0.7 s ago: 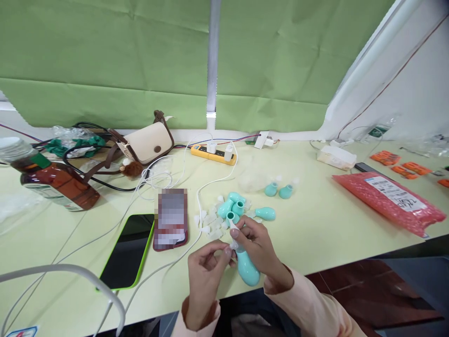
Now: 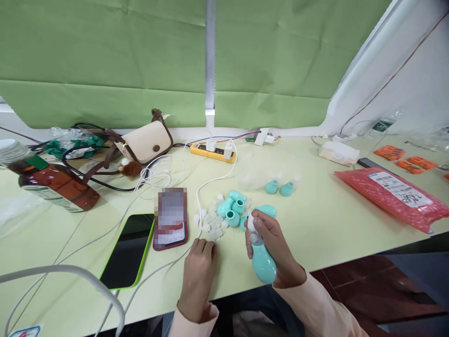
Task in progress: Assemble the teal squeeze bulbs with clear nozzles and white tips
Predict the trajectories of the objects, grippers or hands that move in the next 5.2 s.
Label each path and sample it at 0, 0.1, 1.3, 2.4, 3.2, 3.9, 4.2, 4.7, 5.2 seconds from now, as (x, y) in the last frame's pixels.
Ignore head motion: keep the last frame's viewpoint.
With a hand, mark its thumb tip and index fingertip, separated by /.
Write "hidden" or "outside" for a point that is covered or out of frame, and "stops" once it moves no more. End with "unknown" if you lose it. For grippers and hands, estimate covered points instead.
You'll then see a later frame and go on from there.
teal squeeze bulb: (263, 263) (261, 264) (240, 262) (218, 285) (216, 254) (218, 228) stops
clear nozzle: (255, 237) (254, 239) (246, 243) (256, 252) (258, 193) (253, 198) stops
white tip: (251, 223) (250, 225) (224, 245) (224, 245) hidden hidden hidden hidden hidden
clear plastic bag: (253, 171) (253, 171) (253, 171) (253, 171) (253, 171) (253, 171) (253, 171) (251, 150) (250, 146)
left hand: (213, 244)/(218, 252) (212, 244)/(218, 250) (220, 249)/(222, 230) (217, 259)/(228, 287) (220, 253)/(220, 245) (226, 228)/(225, 225) (230, 228)/(226, 222) (226, 233)/(227, 228) (227, 234)/(230, 226)
right hand: (252, 218)/(254, 229) (249, 224)/(251, 233) (242, 232)/(241, 245) (245, 230)/(256, 251) (263, 185)/(268, 190) (276, 180)/(277, 170) (278, 175)/(282, 166) (249, 169)/(240, 165) (282, 177)/(280, 170)

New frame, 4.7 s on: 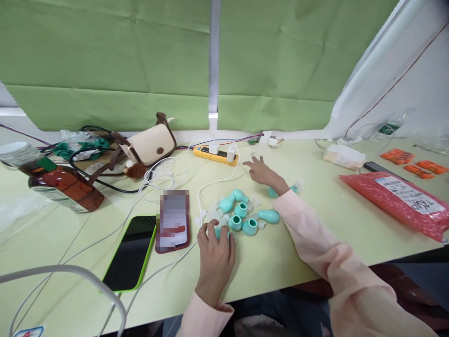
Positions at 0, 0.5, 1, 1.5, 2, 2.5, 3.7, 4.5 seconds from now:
teal squeeze bulb: (272, 193) (272, 193) (272, 193) (256, 178) (248, 232) (248, 237) (257, 186) (243, 172)
clear nozzle: (280, 184) (280, 184) (280, 184) (243, 174) (226, 236) hidden (227, 232) (248, 216)
white tip: (284, 179) (284, 179) (284, 179) (237, 170) hidden hidden (220, 236) (220, 236)
left hand: (229, 236)/(229, 232) (229, 238)/(232, 230) (232, 239)/(234, 229) (228, 238)/(230, 228) (235, 252)/(227, 234) (244, 271)/(238, 250) (233, 239)/(228, 223) (233, 246)/(229, 234)
right hand: (252, 172)/(243, 168) (286, 181)/(283, 173) (271, 187)/(269, 180) (257, 187)/(255, 182) (256, 242)/(244, 231) (236, 248)/(241, 250) (260, 188)/(261, 178) (242, 208)/(256, 219)

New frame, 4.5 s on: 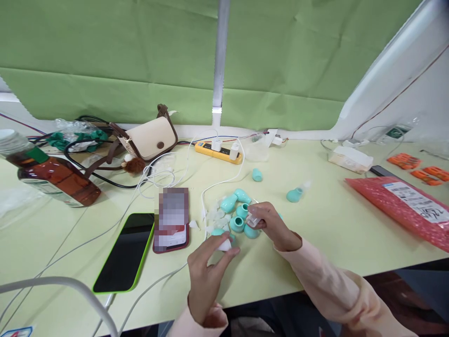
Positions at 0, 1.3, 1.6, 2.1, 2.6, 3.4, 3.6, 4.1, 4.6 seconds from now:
clear nozzle: (254, 220) (246, 244) (245, 247) (245, 240) (248, 248) (249, 248) (248, 245) (245, 241) (246, 241)
left hand: (235, 250)/(231, 238) (242, 256)/(246, 252) (236, 252)/(245, 251) (234, 250)/(242, 248) (235, 257)/(244, 259) (235, 253)/(243, 260) (234, 249)/(241, 256) (231, 248)/(239, 252) (238, 250)/(247, 243)
right hand: (246, 210)/(260, 222) (243, 269)/(250, 251) (243, 270)/(250, 252) (239, 257)/(250, 247) (246, 270)/(256, 254) (244, 256)/(251, 251) (243, 251)/(252, 247) (242, 242)/(246, 246) (240, 243)/(249, 248)

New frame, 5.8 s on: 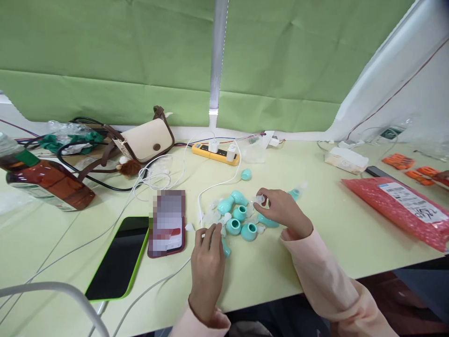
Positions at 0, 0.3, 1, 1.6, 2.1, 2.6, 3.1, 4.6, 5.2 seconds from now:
teal squeeze bulb: (293, 195) (293, 195) (293, 195) (284, 190) (248, 260) (252, 263) (244, 245) (233, 255) (236, 255)
clear nozzle: (300, 189) (300, 189) (299, 185) (298, 181) (233, 265) (236, 275) (229, 240) (226, 239) (225, 241)
white tip: (304, 185) (304, 185) (306, 180) (306, 175) (218, 265) (214, 236) hidden hidden hidden
left hand: (219, 237)/(225, 225) (223, 250)/(231, 248) (235, 256)/(240, 252) (230, 252)/(237, 246) (227, 256)/(223, 277) (220, 242)/(218, 234) (228, 253)/(223, 251) (217, 249)/(223, 246) (218, 251)/(224, 252)
right hand: (256, 204)/(259, 202) (256, 204)/(256, 200) (292, 185)/(316, 160) (296, 184)/(302, 179) (231, 278)/(226, 263) (242, 293)/(233, 274) (227, 256)/(230, 240) (230, 255)/(231, 234) (232, 257)/(227, 242)

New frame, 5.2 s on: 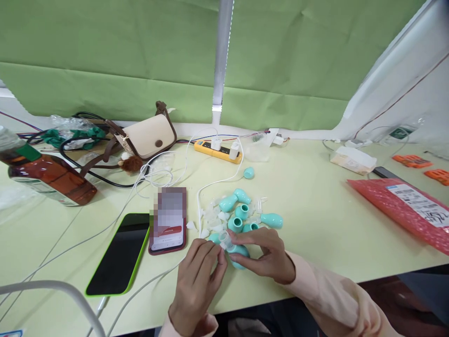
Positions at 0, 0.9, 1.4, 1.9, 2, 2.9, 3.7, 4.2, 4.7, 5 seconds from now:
teal squeeze bulb: (239, 256) (239, 255) (239, 252) (239, 251) (239, 250) (250, 239) (242, 259) (253, 262) (284, 191) (277, 192)
clear nozzle: (227, 242) (231, 234) (230, 234) (231, 235) (231, 234) (235, 228) (217, 257) (200, 263) (220, 274) (229, 257)
left hand: (219, 251)/(226, 252) (219, 246)/(229, 239) (223, 245)/(230, 238) (223, 247)/(228, 245) (224, 247)/(227, 245) (214, 237)/(220, 222) (223, 249)/(215, 271) (198, 245)/(199, 271) (216, 275)/(226, 269) (225, 259)/(233, 254)
right hand: (234, 257)/(229, 242) (235, 251)/(233, 232) (234, 250)/(235, 237) (234, 248)/(235, 244) (234, 248)/(236, 244) (242, 240)/(241, 234) (232, 274)/(227, 256) (258, 270)/(241, 260) (284, 188)/(288, 185) (279, 191)/(281, 186)

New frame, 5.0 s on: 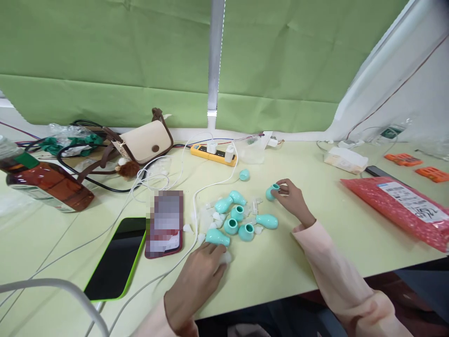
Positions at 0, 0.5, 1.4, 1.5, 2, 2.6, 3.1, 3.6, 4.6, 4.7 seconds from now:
clear nozzle: (225, 257) (227, 248) (227, 254) (226, 252) (217, 251) (223, 253) stops
teal squeeze bulb: (231, 226) (231, 226) (226, 214) (227, 216) (227, 223) (235, 232) stops
teal squeeze bulb: (238, 213) (238, 213) (234, 205) stops
left hand: (221, 260)/(229, 255) (223, 251)/(228, 247) (220, 259)/(227, 254) (221, 258)/(226, 251) (218, 256)/(216, 247) (221, 261)/(227, 247) (222, 264)/(223, 257) stops
right hand: (274, 192)/(276, 187) (252, 247)/(251, 251) (233, 225)/(234, 227) (233, 226)/(234, 229) (232, 240)/(233, 240) (230, 253)/(227, 252) (229, 253)/(221, 253) (230, 259)/(219, 247) (228, 262)/(221, 248) (228, 263)/(222, 250)

